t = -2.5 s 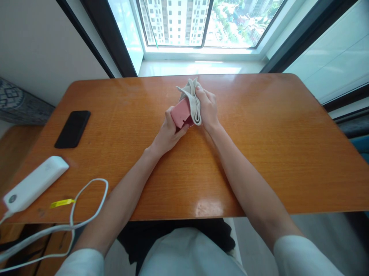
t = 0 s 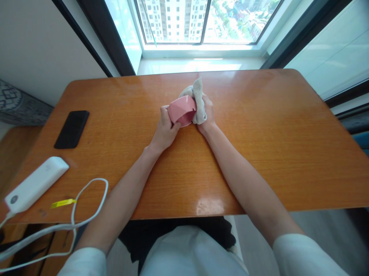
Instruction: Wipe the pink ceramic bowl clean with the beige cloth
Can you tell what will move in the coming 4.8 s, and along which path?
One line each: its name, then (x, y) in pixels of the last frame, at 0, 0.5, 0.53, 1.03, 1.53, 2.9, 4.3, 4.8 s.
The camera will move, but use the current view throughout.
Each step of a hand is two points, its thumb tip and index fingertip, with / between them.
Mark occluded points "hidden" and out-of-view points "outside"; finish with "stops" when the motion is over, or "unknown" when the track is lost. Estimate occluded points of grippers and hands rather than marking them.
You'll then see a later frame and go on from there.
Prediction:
pink ceramic bowl: (182, 111) (171, 118) (171, 118) (174, 115) (177, 113) hidden (177, 113) (178, 113)
beige cloth: (198, 100) (169, 99) (163, 101) (158, 102) hidden (157, 105) (192, 104) (193, 103)
right hand: (199, 87)/(192, 95) (167, 94)/(167, 104) (163, 98)/(163, 106) (159, 100)/(161, 107) unknown

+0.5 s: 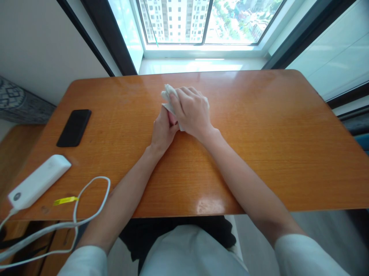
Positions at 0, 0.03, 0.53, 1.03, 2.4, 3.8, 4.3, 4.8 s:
pink ceramic bowl: (172, 117) (173, 117) (176, 115) (179, 113) hidden (179, 112) stops
beige cloth: (171, 98) (165, 100) (160, 101) hidden (159, 104) (194, 104) stops
right hand: (169, 93)/(169, 103) (165, 98)/(165, 105) (161, 99)/(163, 106) unknown

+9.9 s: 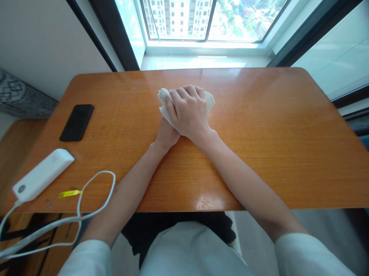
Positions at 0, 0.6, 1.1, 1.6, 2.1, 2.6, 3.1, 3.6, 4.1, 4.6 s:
beige cloth: (168, 106) (176, 103) (187, 97) (197, 99) (197, 99) (198, 100) (198, 100) (193, 99) (178, 105) (185, 102)
left hand: (185, 116)/(181, 104) (189, 117)/(188, 102) (189, 116)/(181, 103) (186, 116)/(179, 103) (185, 117)/(179, 104) (184, 117)/(179, 104) (184, 118)/(179, 104) (191, 121)/(184, 112) (188, 120)/(188, 114) (190, 118)/(187, 108)
right hand: (167, 97)/(167, 103) (179, 83)/(179, 98) (197, 73)/(192, 96) (210, 80)/(197, 96) (210, 81)/(199, 96) (211, 82)/(198, 95) (212, 82)/(201, 100) (207, 80)/(204, 100) (177, 91)/(189, 104) (193, 82)/(196, 104)

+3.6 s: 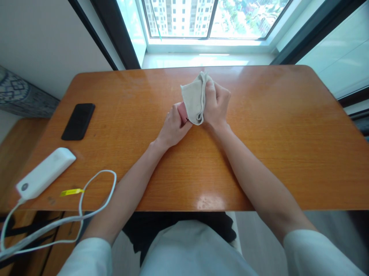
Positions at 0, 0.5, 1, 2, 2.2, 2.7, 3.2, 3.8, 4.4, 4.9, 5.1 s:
pink ceramic bowl: (183, 112) hidden hidden (188, 108) (186, 109) hidden hidden hidden (183, 109) (184, 109) (189, 108)
beige cloth: (195, 98) (179, 103) (186, 101) (203, 98) (199, 97) (185, 96) (180, 102) (186, 98) (194, 96) (197, 97) (209, 86)
left hand: (192, 120)/(185, 111) (189, 119)/(190, 113) (191, 117)/(188, 107) (187, 117)/(183, 102) (184, 117)/(181, 102) (192, 116)/(185, 103) (191, 117)/(191, 103) (194, 117)/(186, 98) (190, 115)/(183, 101) (187, 115)/(180, 102) (188, 114)/(179, 102)
right hand: (209, 78)/(206, 99) (178, 89)/(190, 102) (194, 81)/(198, 103) (213, 79)/(205, 98) (213, 76)/(204, 98) (194, 68)/(198, 95) (183, 80)/(187, 100) (196, 73)/(196, 97) (209, 75)/(202, 96) (213, 76)/(200, 92) (238, 63)/(218, 86)

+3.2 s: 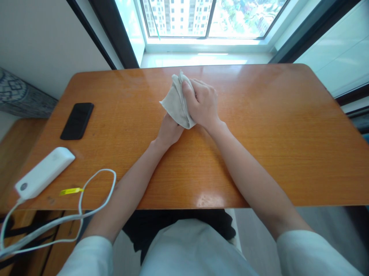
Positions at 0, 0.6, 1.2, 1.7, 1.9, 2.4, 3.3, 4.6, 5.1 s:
beige cloth: (178, 101) (184, 97) (192, 95) (196, 96) (207, 85) (195, 94) (176, 91) (190, 93) (195, 96)
left hand: (190, 116)/(189, 101) (193, 115)/(184, 97) (189, 114)/(181, 100) (185, 114)/(178, 101) (187, 113)/(178, 101) (186, 112)/(178, 100) (188, 114)/(183, 96) (190, 114)/(182, 99) (187, 114)/(180, 100)
right hand: (181, 78)/(186, 99) (194, 72)/(194, 95) (206, 74)/(200, 95) (211, 75)/(199, 91) (235, 62)/(216, 85) (200, 71)/(200, 95) (172, 89)/(174, 98) (189, 78)/(188, 95) (194, 72)/(191, 95)

